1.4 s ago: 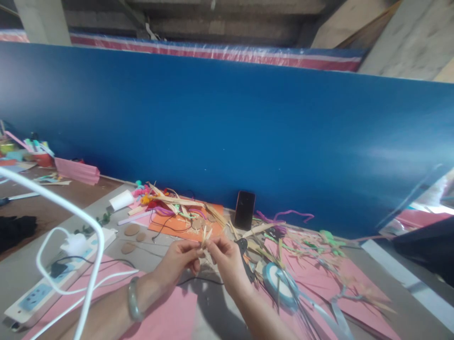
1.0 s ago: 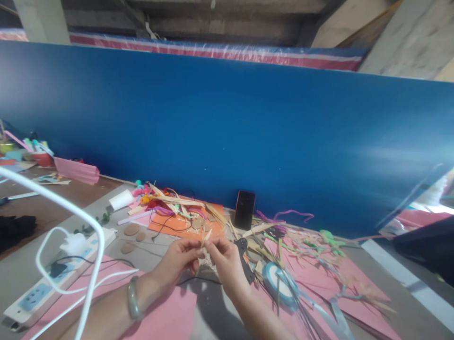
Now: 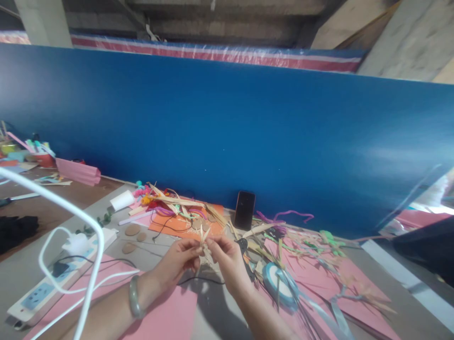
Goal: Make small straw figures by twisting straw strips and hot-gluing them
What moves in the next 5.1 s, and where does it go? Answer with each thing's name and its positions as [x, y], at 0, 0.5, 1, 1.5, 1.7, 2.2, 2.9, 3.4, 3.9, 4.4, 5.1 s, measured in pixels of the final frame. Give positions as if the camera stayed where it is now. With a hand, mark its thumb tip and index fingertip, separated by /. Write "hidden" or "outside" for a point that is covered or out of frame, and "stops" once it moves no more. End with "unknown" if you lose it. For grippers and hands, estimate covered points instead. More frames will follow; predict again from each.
small straw figure: [203, 240] [199, 236] [197, 232] [197, 232] [198, 233] [201, 235] stops
black hot glue gun: [243, 251] [237, 251] [242, 241] [237, 239] [232, 238] [226, 235] stops
left hand: [204, 248]/[203, 252] [201, 241]/[198, 244] [199, 237]/[197, 240] [198, 238]/[197, 242] [200, 240]/[198, 243] [202, 240]/[201, 247] stops
right hand: [208, 238]/[204, 244] [241, 261]/[245, 256] [256, 252]/[250, 239] [234, 247]/[238, 253] [228, 246]/[231, 247] [223, 243]/[237, 263] [219, 247]/[230, 254] [220, 246]/[232, 258] [220, 246]/[233, 260] [220, 245]/[230, 257] [219, 246]/[231, 261]

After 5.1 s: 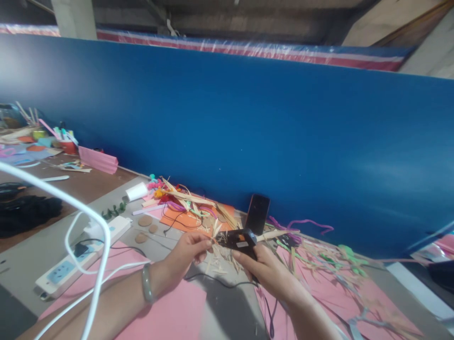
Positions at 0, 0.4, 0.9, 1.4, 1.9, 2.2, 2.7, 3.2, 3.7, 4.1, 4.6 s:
black hot glue gun: [239, 240] [239, 240] [239, 240] [239, 240] [239, 240] [239, 240] [239, 240] [239, 241] [248, 234] [259, 242] [251, 252]
right hand: [233, 249]/[244, 266] [233, 248]/[245, 265] [233, 248]/[236, 253] [233, 249]/[239, 260] [234, 247]/[236, 250] [234, 248]/[241, 258] [233, 250]/[247, 267] [233, 249]/[246, 263] [240, 241]/[249, 259] [257, 245]/[258, 243] [267, 254]/[261, 249]

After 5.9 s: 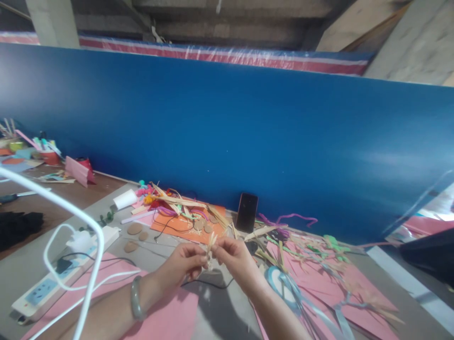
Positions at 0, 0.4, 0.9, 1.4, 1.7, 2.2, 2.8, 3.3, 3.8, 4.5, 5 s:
small straw figure: [210, 246] [210, 247] [209, 247] [209, 246] [209, 246] [209, 245] [208, 246] [207, 246] [204, 244] [201, 240] [201, 240]
left hand: [208, 258]/[204, 265] [209, 257]/[204, 262] [208, 256]/[204, 262] [209, 254]/[205, 262] [209, 253]/[205, 261] [209, 254]/[210, 253] [207, 255]/[207, 257] [209, 253]/[207, 258] [207, 250]/[205, 255] [204, 249]/[203, 247] [204, 250]/[204, 249]
right hand: [212, 244]/[214, 256] [213, 246]/[217, 256] [213, 244]/[216, 256] [213, 244]/[215, 257] [212, 245]/[213, 257] [213, 245]/[213, 255] [211, 245]/[210, 254] [209, 249]/[209, 254] [208, 248]/[207, 248] [203, 248]/[201, 256] [202, 250]/[201, 258]

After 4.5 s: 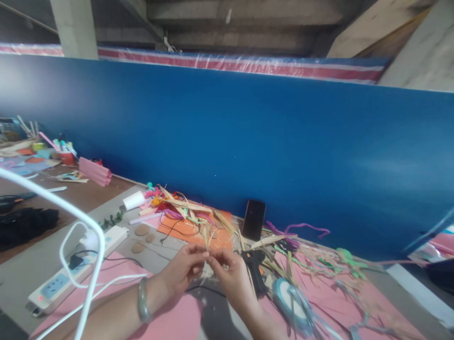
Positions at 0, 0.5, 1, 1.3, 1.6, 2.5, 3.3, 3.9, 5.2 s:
small straw figure: [207, 246] [208, 246] [208, 245] [208, 245] [208, 246] [215, 252] [214, 251] [215, 250] [202, 233]
left hand: [210, 255]/[209, 253] [210, 256]/[210, 255] [210, 255]/[211, 253] [210, 253]/[209, 255] [210, 253]/[210, 256] [213, 262]/[211, 272] [213, 255]/[211, 269] [214, 255]/[207, 270] [204, 240]/[200, 243]
right hand: [209, 254]/[207, 262] [208, 256]/[206, 265] [210, 256]/[208, 264] [210, 257]/[207, 264] [214, 257]/[212, 262] [218, 252]/[217, 262] [217, 250]/[218, 262] [217, 251]/[218, 262] [223, 274]/[220, 281]

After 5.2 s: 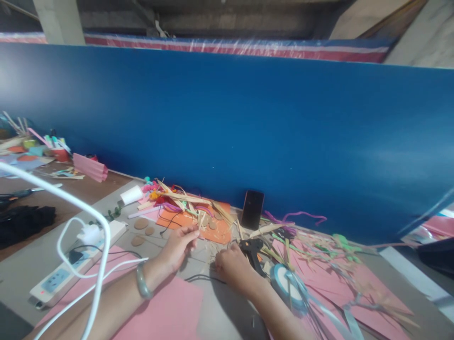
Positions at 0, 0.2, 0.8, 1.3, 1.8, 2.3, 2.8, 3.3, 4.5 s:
small straw figure: [200, 225] [200, 225] [206, 232] [208, 235] [208, 234] [206, 235] [214, 231] [210, 233] [213, 235]
short straw strip: hidden [215, 261] [217, 248] [215, 241] [213, 242] [213, 241] [222, 235] [218, 240] [219, 245]
left hand: [202, 231]/[198, 234] [204, 234]/[201, 235] [208, 241]/[207, 240] [210, 246]/[208, 245] [210, 244]/[206, 245] [208, 241]/[203, 245] [218, 236]/[214, 242] [214, 239]/[211, 246] [217, 241]/[213, 247]
right hand: [222, 262]/[220, 269] [225, 261]/[221, 267] [225, 250]/[222, 257] [224, 242]/[220, 245] [220, 242]/[212, 245] [214, 243]/[214, 238] [221, 235]/[220, 236] [221, 240]/[221, 242] [219, 245]/[222, 248]

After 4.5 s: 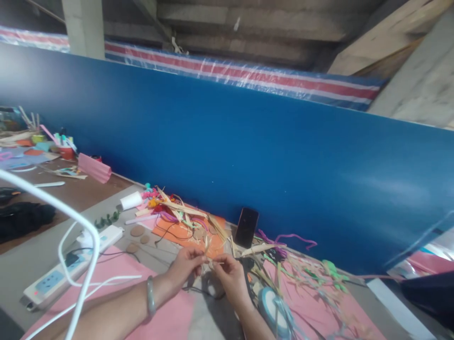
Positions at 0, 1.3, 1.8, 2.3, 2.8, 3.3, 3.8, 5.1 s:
small straw figure: [207, 250] [214, 257] [214, 257] [216, 258] [215, 259] [213, 259] [212, 258] [210, 257]
left hand: [210, 257]/[206, 263] [216, 262]/[211, 265] [215, 266]/[214, 270] [216, 268]/[215, 274] [217, 269]/[215, 274] [218, 266]/[214, 273] [217, 265]/[212, 272] [215, 265]/[210, 273]
right hand: [212, 261]/[214, 264] [218, 255]/[223, 270] [220, 256]/[226, 272] [219, 259]/[223, 273] [219, 258]/[226, 273] [218, 258]/[221, 274] [215, 259]/[213, 271] [212, 264]/[210, 271]

